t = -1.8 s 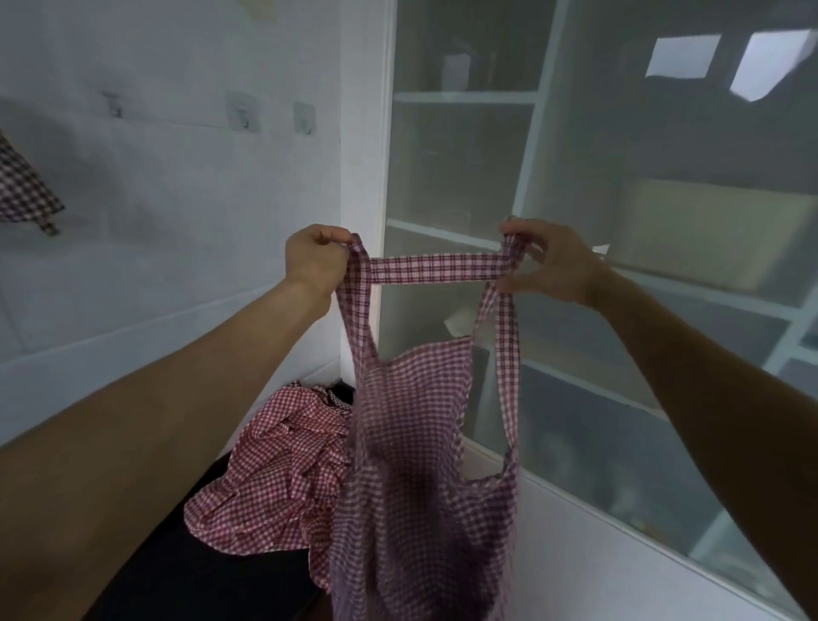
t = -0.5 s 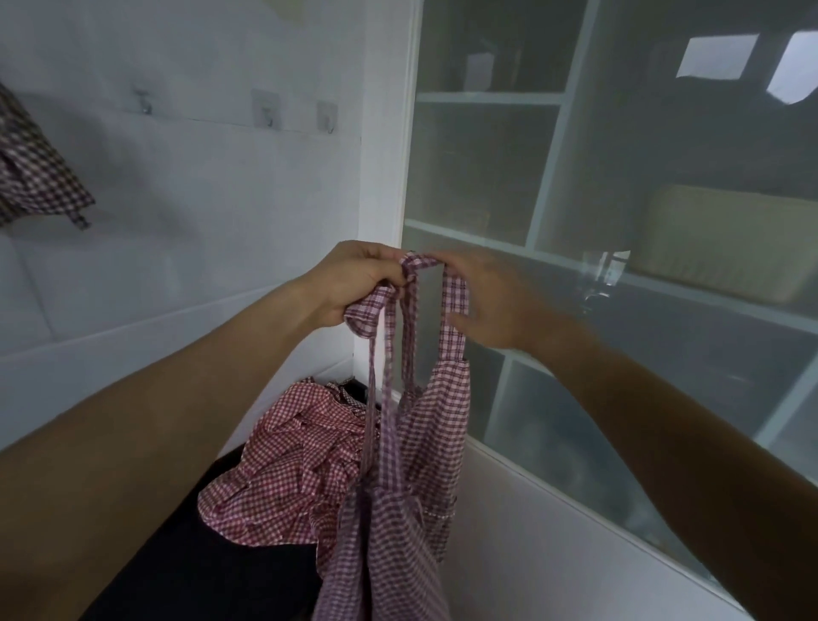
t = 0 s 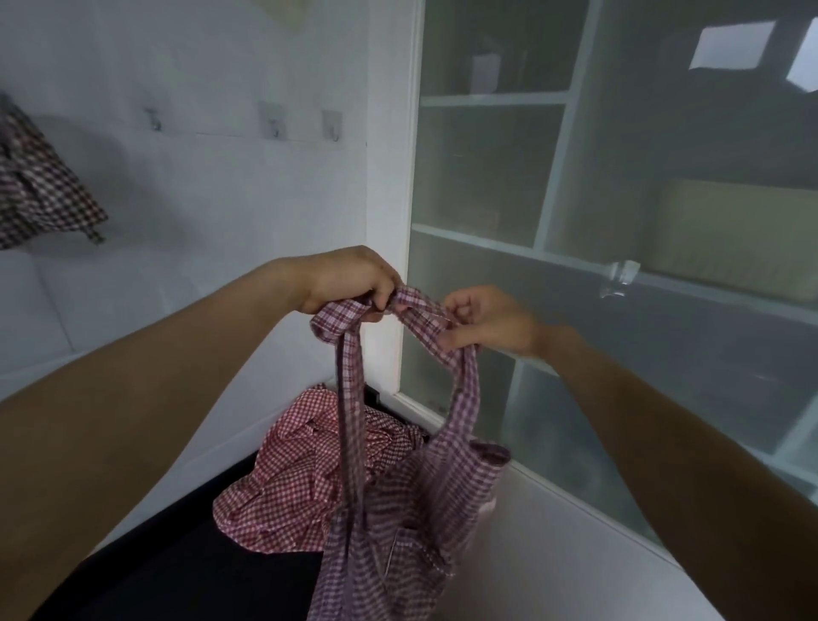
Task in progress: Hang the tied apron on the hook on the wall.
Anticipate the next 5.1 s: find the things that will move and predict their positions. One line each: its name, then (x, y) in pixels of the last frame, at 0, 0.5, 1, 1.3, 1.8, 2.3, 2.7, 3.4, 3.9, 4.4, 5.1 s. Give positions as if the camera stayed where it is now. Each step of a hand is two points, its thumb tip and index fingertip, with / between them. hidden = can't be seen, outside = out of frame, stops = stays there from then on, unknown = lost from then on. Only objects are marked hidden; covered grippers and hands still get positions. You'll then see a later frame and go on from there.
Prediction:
purple checked apron with pocket: (403, 512) (388, 544) (476, 528) (472, 524) (402, 503) (399, 529) (366, 522) (313, 527) (292, 542) (305, 522) (315, 542)
left hand: (374, 306)/(391, 313) (332, 319)/(329, 318) (323, 382)/(319, 368) (357, 355)/(351, 361) (413, 346)/(404, 349) (409, 500)/(394, 481) (300, 560)/(301, 558) (225, 501)/(224, 509) (213, 480)/(209, 504) (268, 405)/(266, 404) (243, 535)/(224, 565)
right hand: (440, 349)/(439, 333) (463, 378)/(439, 389) (475, 372)/(469, 334) (480, 384)/(487, 356) (388, 391)/(380, 353) (388, 336)/(387, 327) (449, 346)/(450, 350) (381, 339)/(396, 346) (309, 497)/(310, 468) (317, 486)/(317, 475) (321, 483)/(324, 478)

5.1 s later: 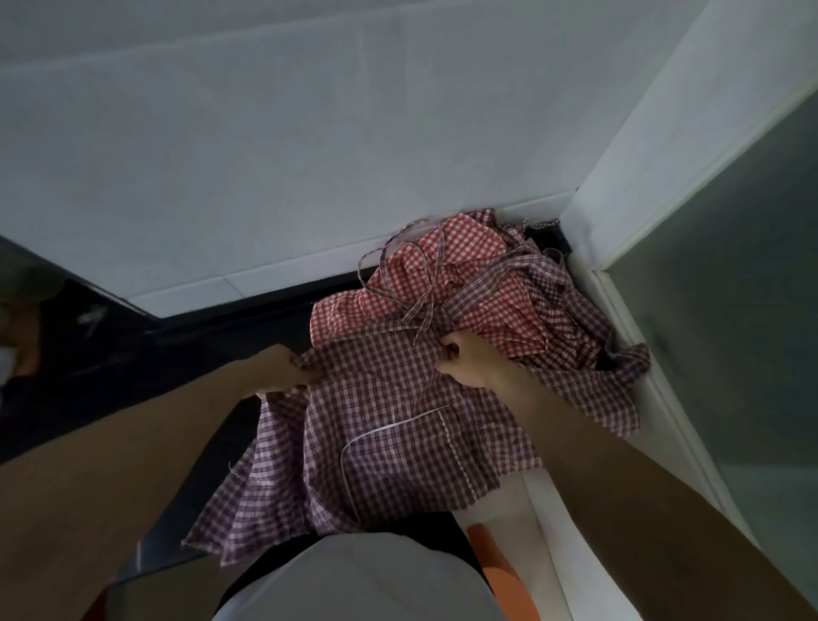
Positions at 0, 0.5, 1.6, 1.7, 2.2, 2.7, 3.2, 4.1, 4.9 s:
purple checked apron with pocket: (396, 423) (371, 430) (331, 411) (334, 409) (327, 418) (352, 419) (344, 434) (308, 425) (281, 419)
left hand: (324, 375)/(303, 388) (276, 388)/(273, 395) (162, 354)/(139, 315) (168, 372)/(133, 347) (154, 498)/(137, 499) (163, 531)/(172, 538) (115, 576)/(103, 575) (140, 386)/(140, 411) (120, 360)/(127, 353)
right hand: (428, 359)/(438, 344) (410, 371)/(425, 355) (404, 373)/(438, 353) (402, 372)/(441, 350) (392, 367)/(434, 344) (352, 533)/(354, 474) (370, 528)/(393, 512) (299, 372)/(301, 357) (275, 344)/(277, 338)

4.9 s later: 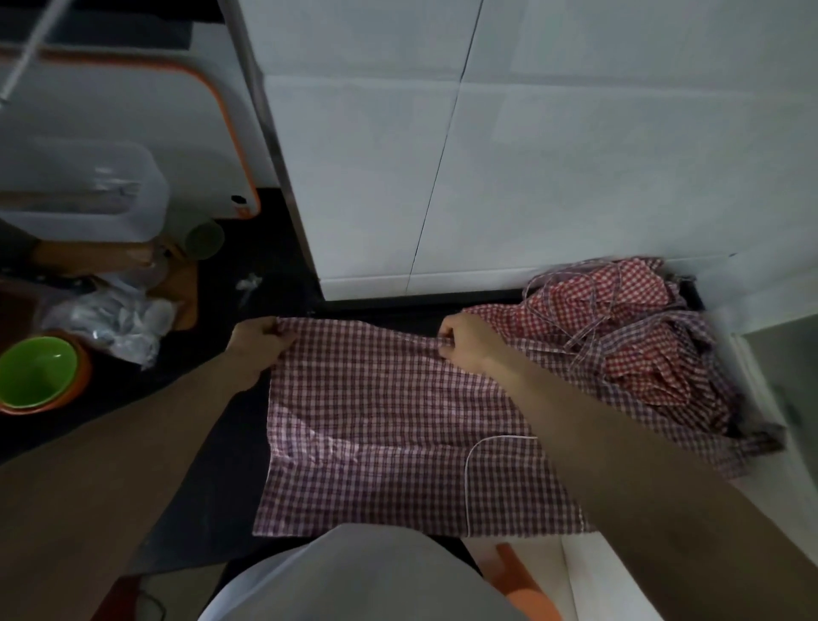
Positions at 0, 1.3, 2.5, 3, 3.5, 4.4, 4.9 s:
purple checked apron with pocket: (441, 423) (446, 438) (538, 501) (591, 473) (493, 406) (501, 381) (492, 401)
left hand: (293, 337)/(294, 330) (305, 288)/(312, 291) (294, 327)/(301, 344) unknown
right hand: (439, 349)/(439, 343) (501, 362)/(524, 399) (594, 389)/(600, 394) (737, 495)/(681, 427) (525, 329)/(539, 336) (475, 445)/(481, 439) (530, 485)/(536, 486)

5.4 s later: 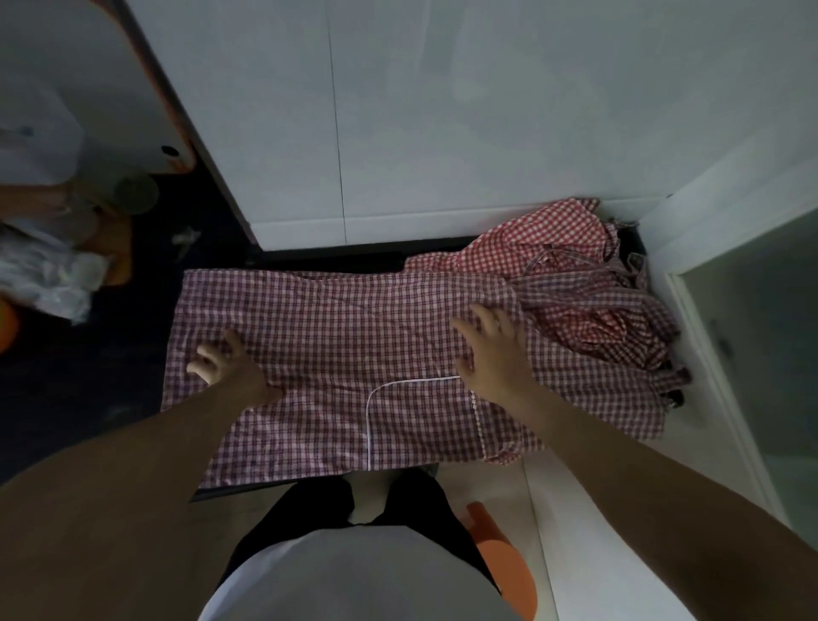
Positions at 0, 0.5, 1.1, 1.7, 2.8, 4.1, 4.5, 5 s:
purple checked apron with pocket: (403, 365) (385, 372) (421, 369) (444, 359) (461, 355) (462, 372) (472, 366) (472, 356)
left hand: (286, 390)/(218, 330) (295, 356)/(246, 312) (466, 296)/(463, 262) (473, 283)/(467, 276) (507, 193)/(502, 171) (521, 270)/(508, 259) (529, 265)/(514, 267) (529, 255)/(514, 261)
right hand: (456, 358)/(455, 319) (430, 371)/(435, 320) (512, 317)/(508, 289) (545, 279)/(545, 264) (536, 307)/(535, 293) (660, 291)/(663, 282) (665, 253)/(669, 239) (673, 237)/(674, 233)

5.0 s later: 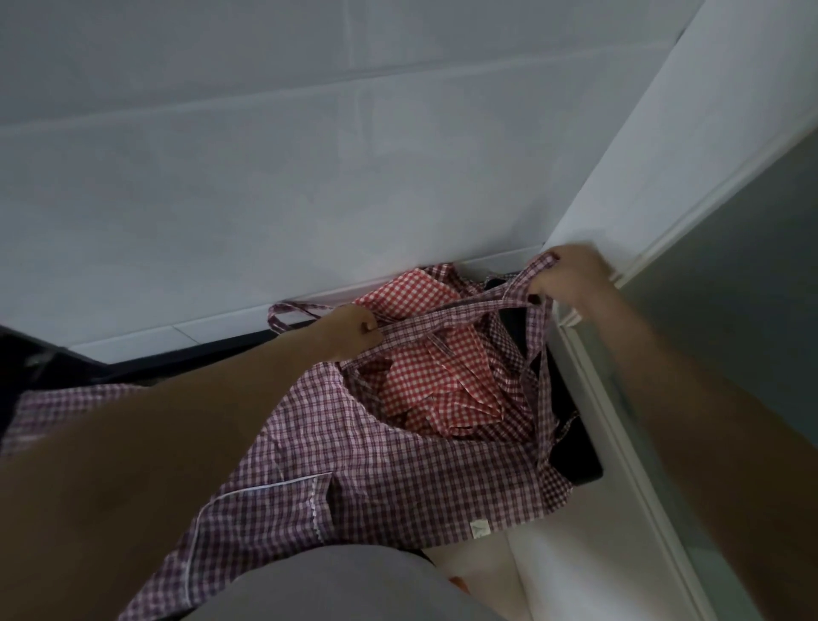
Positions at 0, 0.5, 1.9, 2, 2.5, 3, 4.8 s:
purple checked apron with pocket: (313, 461) (313, 458) (320, 465) (325, 464) (323, 482) (332, 493) (226, 459)
left hand: (382, 332)/(371, 339) (382, 327)/(373, 333) (376, 311)/(366, 314) (375, 316)/(367, 302) (437, 435)/(445, 414) (425, 418)/(432, 404) (210, 501)/(216, 493)
right hand: (531, 294)/(536, 288) (519, 278)/(531, 264) (545, 365)/(544, 352) (539, 363)/(535, 344) (513, 489)/(531, 474) (534, 509)/(538, 509) (247, 584)/(280, 491)

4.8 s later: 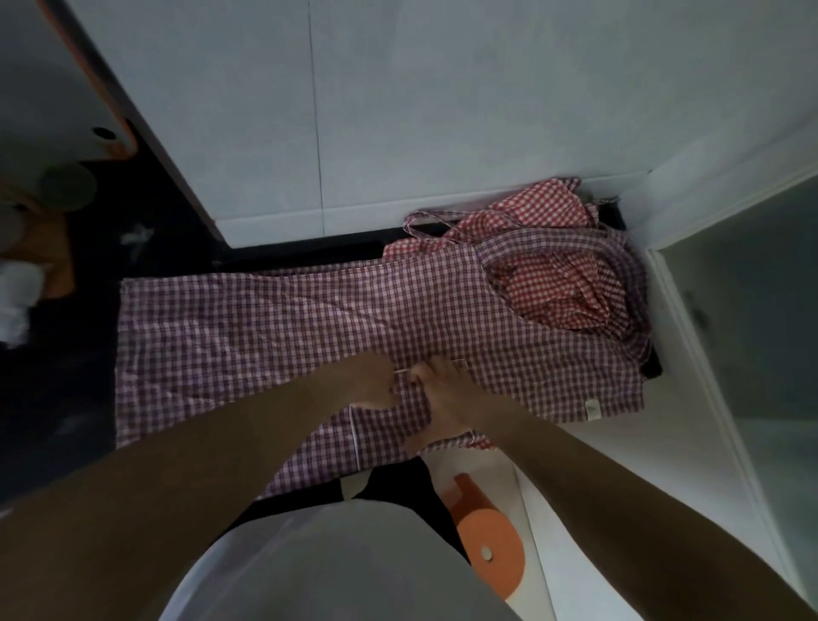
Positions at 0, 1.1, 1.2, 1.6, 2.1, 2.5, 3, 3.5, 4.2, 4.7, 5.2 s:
purple checked apron with pocket: (377, 346) (377, 363) (378, 362) (379, 382) (387, 397) (391, 405) (402, 407) (390, 419) (392, 421) (423, 401) (433, 320)
left hand: (388, 377)/(378, 374) (324, 283)/(317, 275) (324, 288)/(319, 281) (330, 344)/(336, 338) (313, 398)/(310, 382) (315, 391)/(308, 389) (298, 462)/(279, 429) (283, 484)/(267, 459) (381, 492)/(352, 444) (374, 412)/(356, 398) (298, 311)/(275, 308)
right hand: (410, 449)/(412, 379) (411, 398)/(415, 385) (408, 395)/(415, 386) (412, 339)/(409, 320) (435, 355)/(425, 346) (441, 418)/(446, 413) (441, 410)/(457, 418) (439, 448)/(446, 438) (449, 449)/(439, 428) (468, 384)/(461, 373) (529, 299)/(513, 278)

